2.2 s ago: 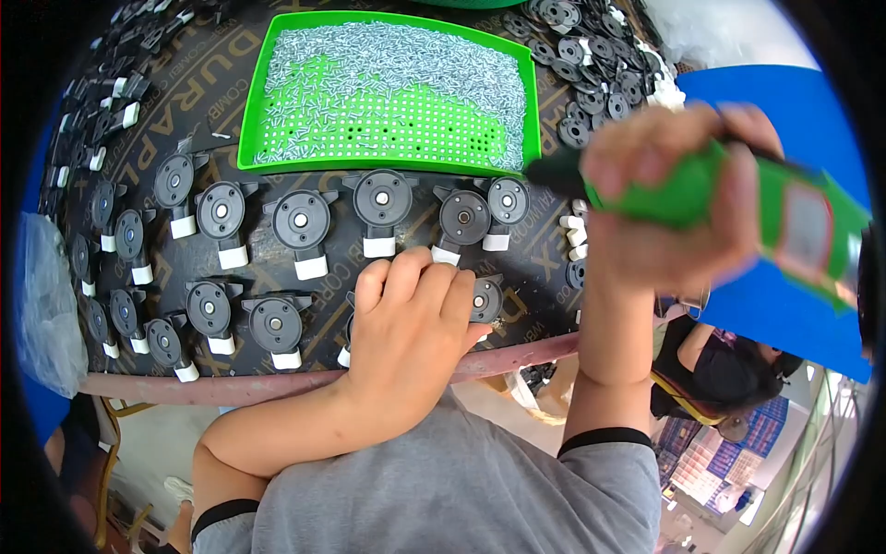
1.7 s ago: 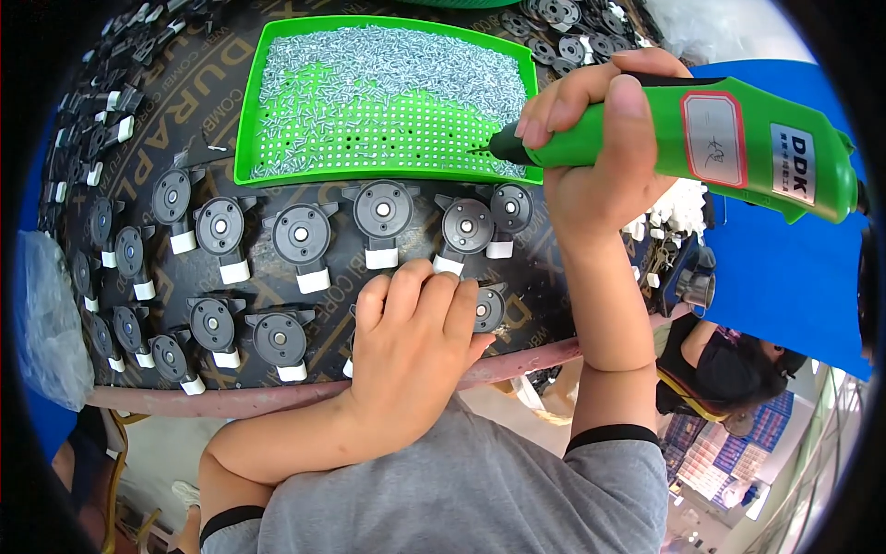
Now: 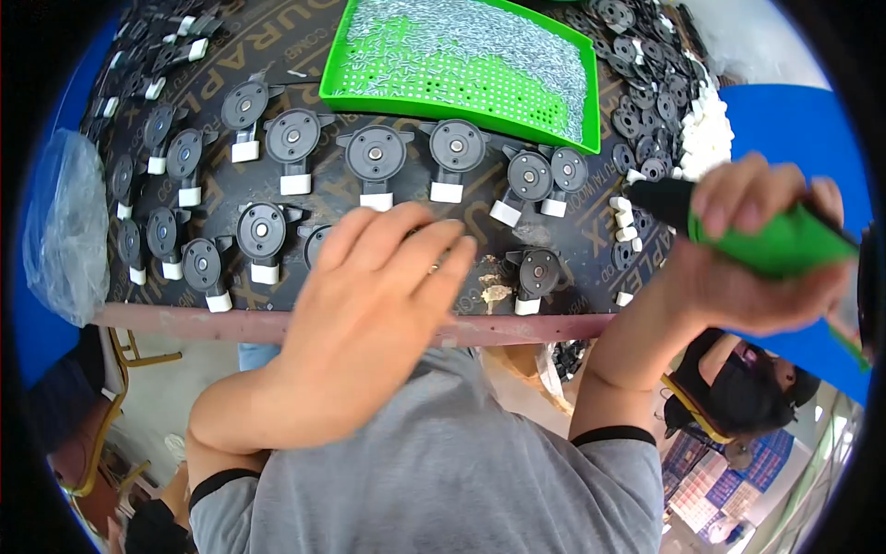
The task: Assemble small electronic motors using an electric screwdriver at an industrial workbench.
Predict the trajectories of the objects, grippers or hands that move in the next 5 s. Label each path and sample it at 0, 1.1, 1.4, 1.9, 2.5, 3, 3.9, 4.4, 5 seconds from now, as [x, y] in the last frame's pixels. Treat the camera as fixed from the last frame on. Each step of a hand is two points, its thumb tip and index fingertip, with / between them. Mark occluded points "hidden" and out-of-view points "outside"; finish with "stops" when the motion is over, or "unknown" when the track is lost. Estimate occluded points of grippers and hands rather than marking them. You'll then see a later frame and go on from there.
green electric screwdriver: [768, 238] [727, 145] [683, 350] [666, 342] [737, 272] [703, 105] [659, 341] [724, 306] [706, 115]
left hand: [446, 312]/[473, 241] [480, 299]/[489, 239] [477, 297]/[489, 235] [479, 299]/[490, 238] [479, 303]/[491, 244] [486, 300]/[489, 235] [482, 298]/[488, 237] [487, 302]/[485, 243] [490, 302]/[496, 236]
right hand: [836, 295]/[822, 180] [757, 129]/[723, 68] [690, 474]/[739, 324] [658, 437]/[691, 308] [803, 363]/[799, 261] [693, 69]/[672, 39] [602, 432]/[652, 311] [759, 396]/[761, 283] [671, 69]/[664, 46]

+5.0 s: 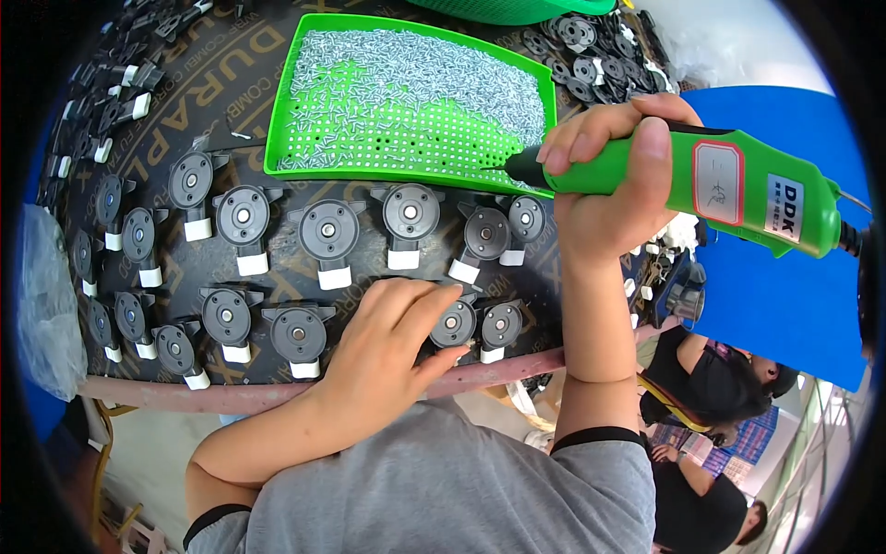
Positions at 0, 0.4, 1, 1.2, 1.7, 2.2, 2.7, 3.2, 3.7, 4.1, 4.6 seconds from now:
green electric screwdriver: [678, 173] [690, 413] [607, 468] [612, 460] [706, 189] [681, 157] [683, 370] [661, 340] [699, 193] [680, 167] [651, 362]
round black motor with white connector: [451, 323] [449, 322] [446, 325] [450, 322] [452, 328] [470, 334] stops
round black motor with white connector: [411, 212] [411, 212] [411, 212] [411, 212] [411, 212] [434, 258] [432, 262] [435, 260] [450, 266] stops
left hand: [457, 351]/[458, 290] [453, 346]/[457, 288] [448, 346]/[455, 289] [448, 343]/[453, 287] [446, 317]/[401, 217] [436, 308]/[428, 262] [428, 287]/[423, 236] [424, 279]/[424, 229] [450, 295]/[440, 237] [448, 297]/[430, 233] [443, 293]/[429, 232]
right hand: [644, 124]/[637, 91] [737, 503]/[785, 392] [556, 517]/[594, 462] [555, 498]/[597, 429] [705, 136]/[697, 101] [635, 101]/[635, 76] [713, 414]/[727, 275] [626, 387]/[621, 241] [686, 152]/[681, 105] [648, 121]/[645, 87] [637, 443]/[683, 292]

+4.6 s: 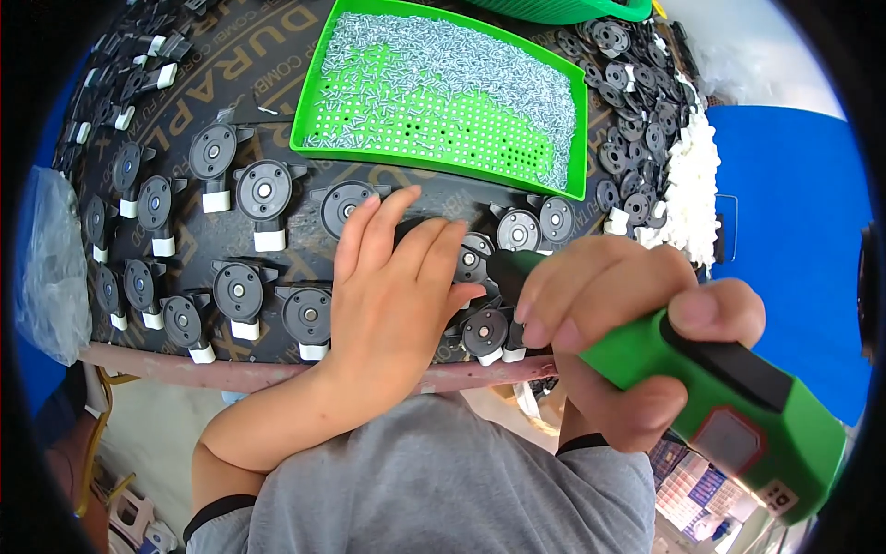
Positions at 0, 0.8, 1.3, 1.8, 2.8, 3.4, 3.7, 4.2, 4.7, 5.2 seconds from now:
green electric screwdriver: [678, 374] [737, 263] [712, 204] [685, 384] [748, 296] [707, 175] [727, 212] [671, 360] [669, 348] [688, 286]
round black motor with white connector: [469, 259] [477, 259] [467, 252] [472, 252] [489, 269] stops
round black motor with white connector: [349, 209] [349, 209] [349, 209] [349, 209] hidden [439, 248] [435, 248] [440, 248] stops
left hand: [464, 287]/[455, 224] [473, 289]/[458, 228] [465, 286]/[451, 220] [466, 283]/[454, 220] [416, 262]/[379, 187] [434, 284]/[431, 234] [433, 276]/[429, 219] [434, 277]/[437, 216] stops
right hand: [655, 455]/[717, 306] [771, 251]/[755, 167] [723, 173]/[709, 113] [650, 438]/[690, 300] [781, 302]/[785, 226] [669, 121]/[678, 94] [739, 186]/[732, 128] [665, 440]/[700, 264] [681, 438]/[696, 253] [690, 315]/[670, 192]

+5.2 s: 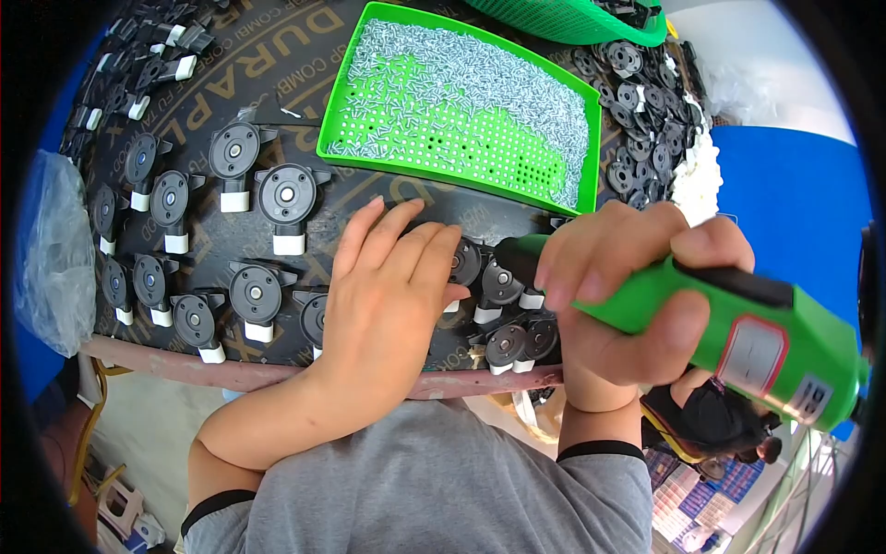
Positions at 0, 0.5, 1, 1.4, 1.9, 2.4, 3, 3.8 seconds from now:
green electric screwdriver: [692, 312] [658, 374] [642, 384] [671, 364] [723, 218] [733, 253] [669, 376] [726, 376]
right hand: [693, 338]/[681, 226] [639, 461]/[693, 331] [630, 467]/[680, 343] [593, 446]/[629, 322] [696, 175]/[711, 139] [727, 212]/[743, 174] [645, 415]/[700, 304] [753, 399]/[791, 305]

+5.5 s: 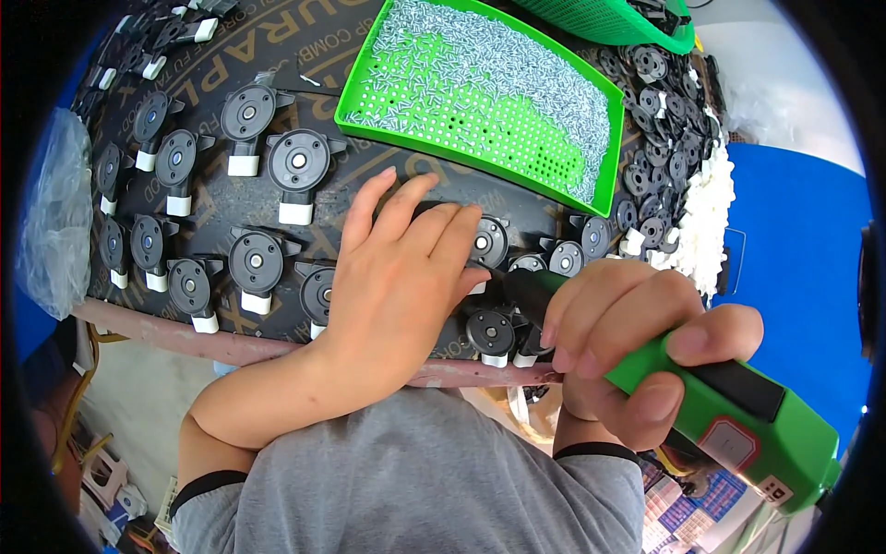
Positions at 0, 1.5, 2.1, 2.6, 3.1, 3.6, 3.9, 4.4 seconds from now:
green electric screwdriver: [678, 388] [685, 427] [700, 418] [675, 419] [679, 435] [686, 417] [676, 401] [672, 423]
left hand: [467, 272]/[474, 211] [472, 271]/[510, 232] [474, 286]/[496, 216] [468, 285]/[487, 221] [481, 289]/[478, 274] [478, 287]/[486, 242] [468, 286]/[480, 221] [472, 284]/[480, 222]
right hand: [641, 434]/[691, 347] [683, 519]/[761, 455] [676, 470]/[748, 378] [632, 466]/[709, 375] [670, 500]/[742, 419] [678, 478]/[742, 388] [637, 452]/[696, 362] [578, 445]/[663, 339]

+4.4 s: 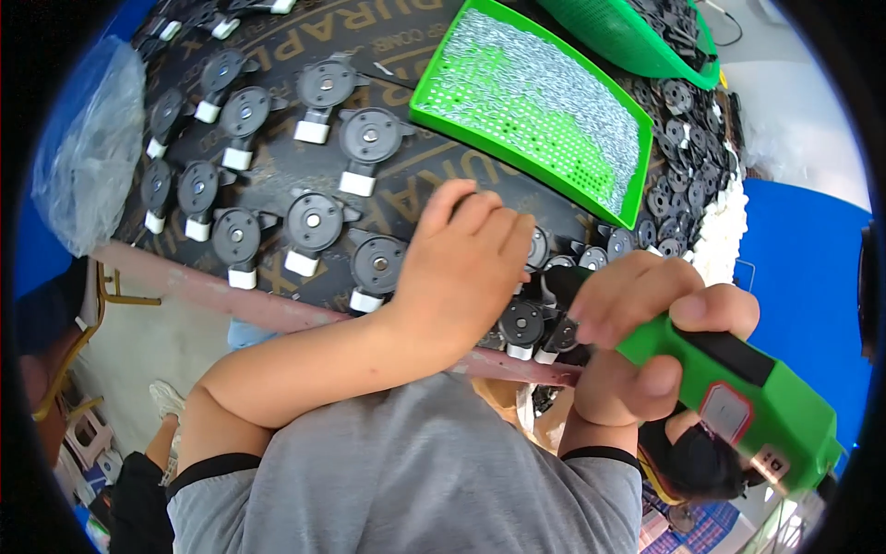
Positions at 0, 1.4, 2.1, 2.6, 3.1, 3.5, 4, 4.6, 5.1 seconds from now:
green electric screwdriver: [699, 367] [741, 230] [664, 377] [660, 368] [757, 280] [739, 232] [679, 366] [645, 380] [620, 383]
round black motor with white connector: [379, 263] [473, 261] [471, 258] [479, 260] stops
left hand: [509, 278]/[525, 221] [465, 303]/[491, 232] [465, 291]/[486, 231] [467, 294]/[490, 232] [473, 308]/[490, 235] [469, 308]/[485, 232] [469, 304]/[489, 229] stops
right hand: [622, 392]/[689, 299] [715, 177]/[733, 161] [643, 440]/[721, 354] [596, 403]/[669, 332] [775, 261]/[785, 226] [720, 181]/[735, 159] [693, 450]/[758, 365] [634, 469]/[712, 388] [568, 464]/[676, 398]

